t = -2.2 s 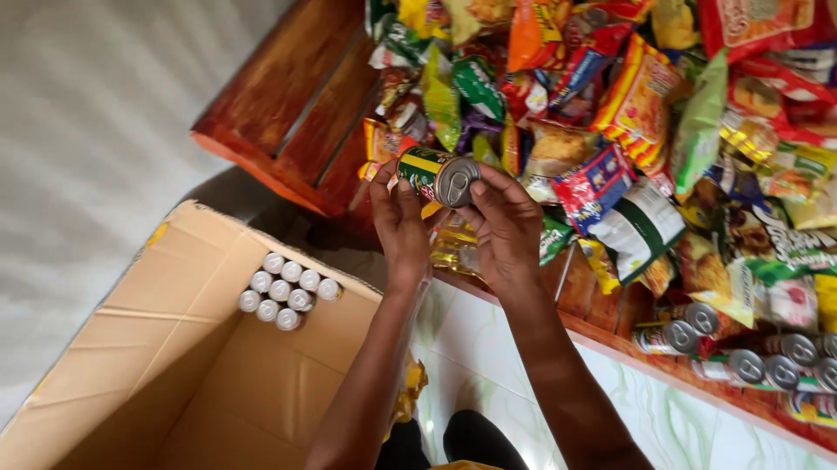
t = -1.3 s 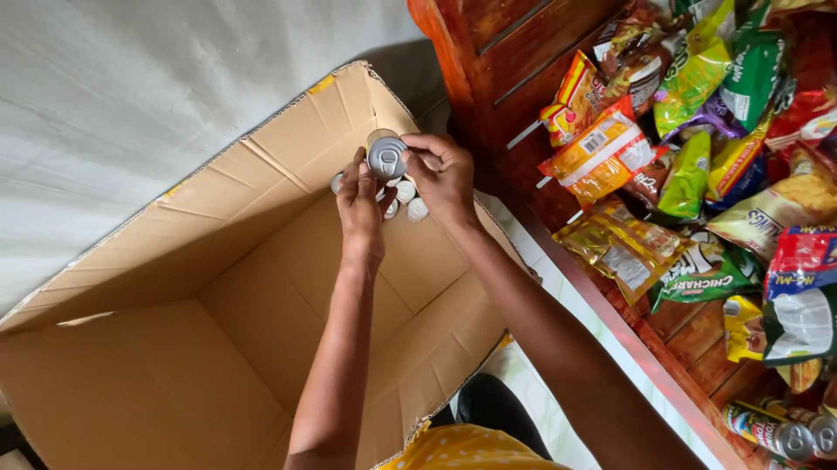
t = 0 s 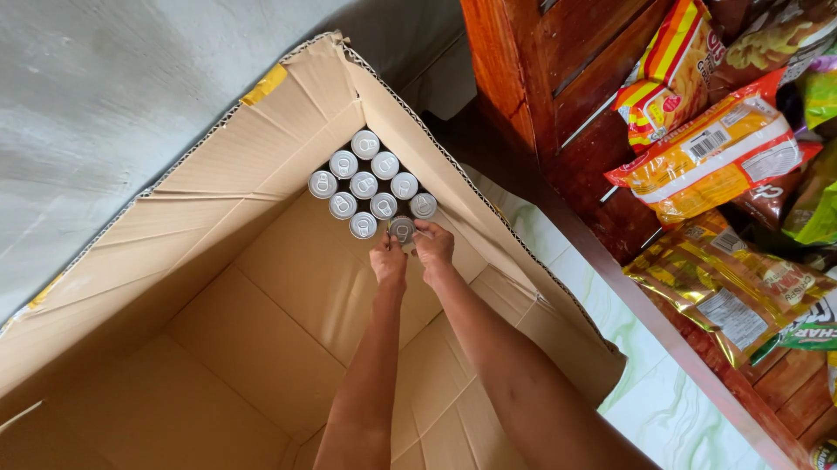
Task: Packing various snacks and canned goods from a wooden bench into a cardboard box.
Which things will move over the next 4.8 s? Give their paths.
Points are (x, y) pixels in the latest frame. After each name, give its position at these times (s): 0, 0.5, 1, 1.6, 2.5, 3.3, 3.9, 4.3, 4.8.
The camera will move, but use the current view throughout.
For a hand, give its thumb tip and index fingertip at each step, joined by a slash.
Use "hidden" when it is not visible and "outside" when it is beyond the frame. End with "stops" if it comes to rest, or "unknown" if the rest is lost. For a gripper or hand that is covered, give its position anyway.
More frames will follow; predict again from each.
green and yellow sardine can: (402, 231) (407, 231) (413, 255) (420, 285) stops
green and yellow sardine can: outside outside outside outside outside (788, 433) (764, 405) (766, 408) (820, 420)
left hand: (396, 235)/(393, 225) (403, 237)/(402, 232) (385, 203)/(379, 177) outside outside outside outside outside outside
right hand: (414, 234)/(414, 223) (415, 242)/(414, 224) (402, 207)/(393, 183) outside outside outside outside outside outside

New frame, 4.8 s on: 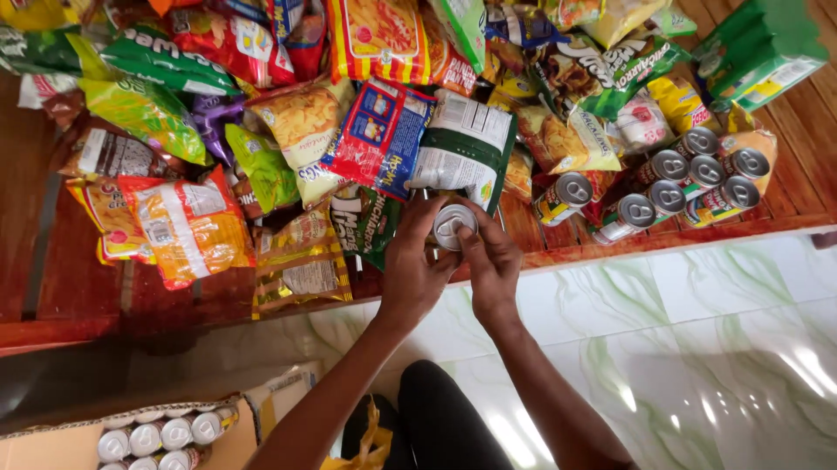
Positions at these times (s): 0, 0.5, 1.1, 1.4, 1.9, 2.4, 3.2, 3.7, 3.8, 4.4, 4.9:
green and yellow sardine can: (454, 227) (433, 220) (401, 256) (373, 255) (389, 258) (380, 249) outside outside outside (190, 458) (214, 435)
left hand: (462, 252)/(443, 198) (429, 254)/(419, 196) (390, 295)/(373, 246) (343, 268)/(333, 238) (342, 260)/(390, 254) (326, 254)/(358, 241) outside outside outside outside (204, 452)/(195, 467)
right hand: (462, 235)/(461, 207) (440, 227)/(441, 198) (415, 270)/(405, 235) (409, 280)/(395, 247) (404, 282)/(402, 255) (402, 275)/(404, 245) outside outside outside (196, 452)/(193, 452) (220, 432)/(216, 429)

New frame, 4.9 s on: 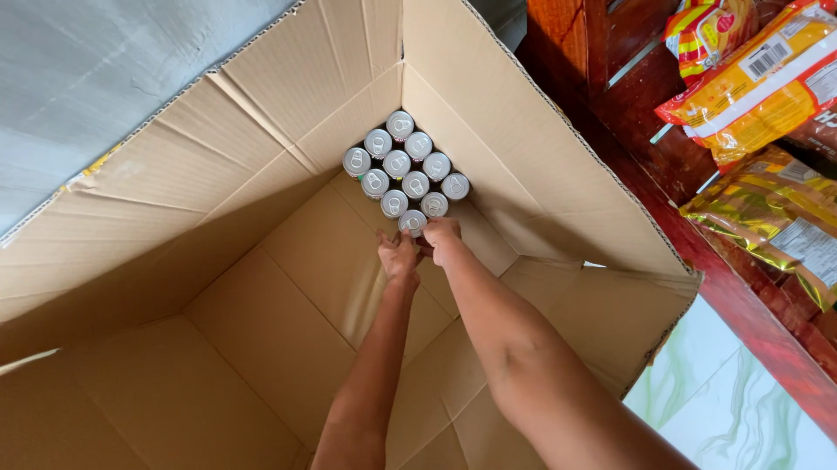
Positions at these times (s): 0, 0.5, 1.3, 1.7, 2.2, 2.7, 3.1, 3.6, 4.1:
left hand: (407, 230)/(381, 227) (407, 229)/(377, 226) (406, 229)/(374, 224) (417, 168)/(382, 134) outside outside outside outside outside
right hand: (421, 228)/(420, 223) (422, 232)/(421, 225) (414, 225)/(413, 221) (428, 164)/(418, 156) outside outside outside outside outside

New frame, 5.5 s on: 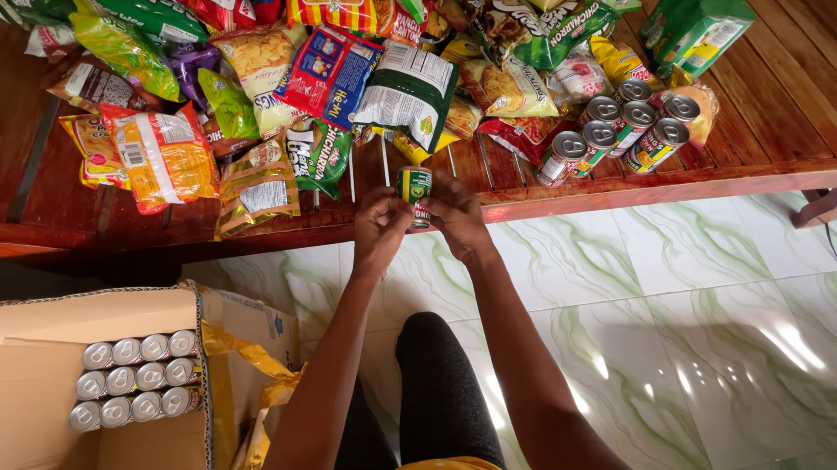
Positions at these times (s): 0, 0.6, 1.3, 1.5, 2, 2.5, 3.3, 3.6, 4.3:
green and yellow sardine can: (415, 197) (419, 199) (414, 209) (420, 194) (428, 174) (430, 170) (432, 182) (396, 161) (366, 139)
left hand: (412, 212)/(412, 204) (408, 215)/(407, 175) (406, 222)/(405, 184) (412, 210)/(406, 171) (422, 187)/(407, 144) (425, 180)/(403, 133) (440, 199)/(393, 166) (405, 173)/(353, 138) (329, 158)/(323, 132)
right hand: (425, 197)/(430, 174) (432, 209)/(431, 182) (429, 215)/(430, 189) (437, 205)/(437, 174) (444, 178)/(442, 142) (442, 169)/(439, 129) (439, 210)/(420, 137) (428, 189)/(421, 117) (355, 171)/(362, 120)

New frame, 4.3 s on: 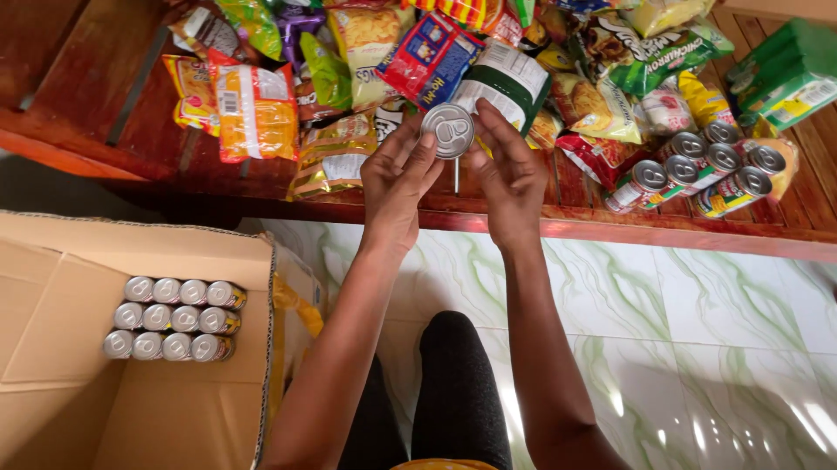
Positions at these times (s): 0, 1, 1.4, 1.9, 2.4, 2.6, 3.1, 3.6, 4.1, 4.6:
green and yellow sardine can: (447, 132) outside (62, 359) (217, 326) (251, 311) (249, 301) (255, 291) (224, 294) (246, 291) (246, 291)
left hand: (437, 143)/(427, 117) outside (69, 360)/(67, 345) (208, 334)/(208, 327) (243, 318)/(243, 313) (244, 311)/(244, 308) (255, 304)/(249, 299) (216, 309)/(221, 307) (93, 177)/(64, 158) (483, 70)/(469, 19)
right hand: (459, 161)/(477, 112) outside (101, 331)/(97, 322) (226, 314)/(231, 313) (259, 297)/(260, 300) (261, 295)/(259, 292) (273, 301)/(264, 289) (204, 283)/(216, 278) (117, 142)/(109, 113) (532, 53)/(543, 9)

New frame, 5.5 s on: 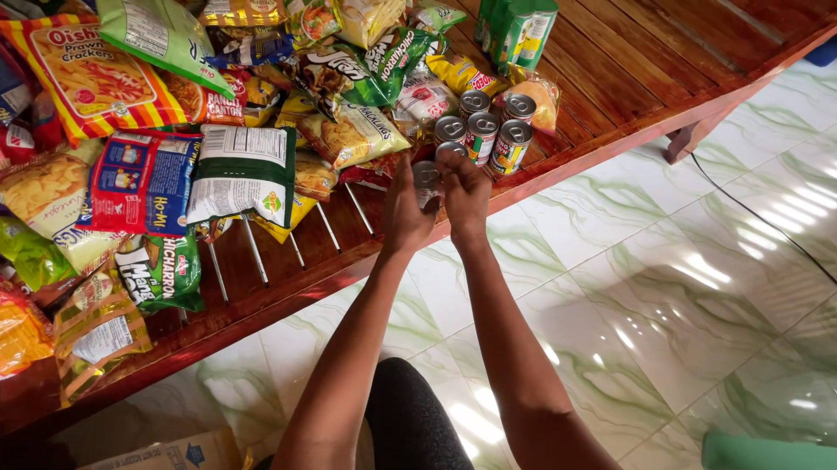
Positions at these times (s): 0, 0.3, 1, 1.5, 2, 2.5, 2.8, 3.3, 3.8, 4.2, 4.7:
red and green sardine can: (425, 181) (413, 195) (333, 232) (320, 237) (294, 235) (220, 251) (140, 266) outside outside outside outside
left hand: (437, 195)/(408, 152) (427, 205)/(401, 169) (340, 247)/(308, 216) (306, 240)/(299, 223) (232, 245)/(247, 225) (153, 262)/(206, 239) (50, 272)/(76, 256) outside outside outside outside
right hand: (444, 168)/(442, 152) (419, 178)/(425, 157) (340, 219)/(336, 210) (337, 217)/(335, 220) (312, 213)/(305, 213) (217, 250)/(208, 241) (154, 261)/(146, 251) outside outside outside outside

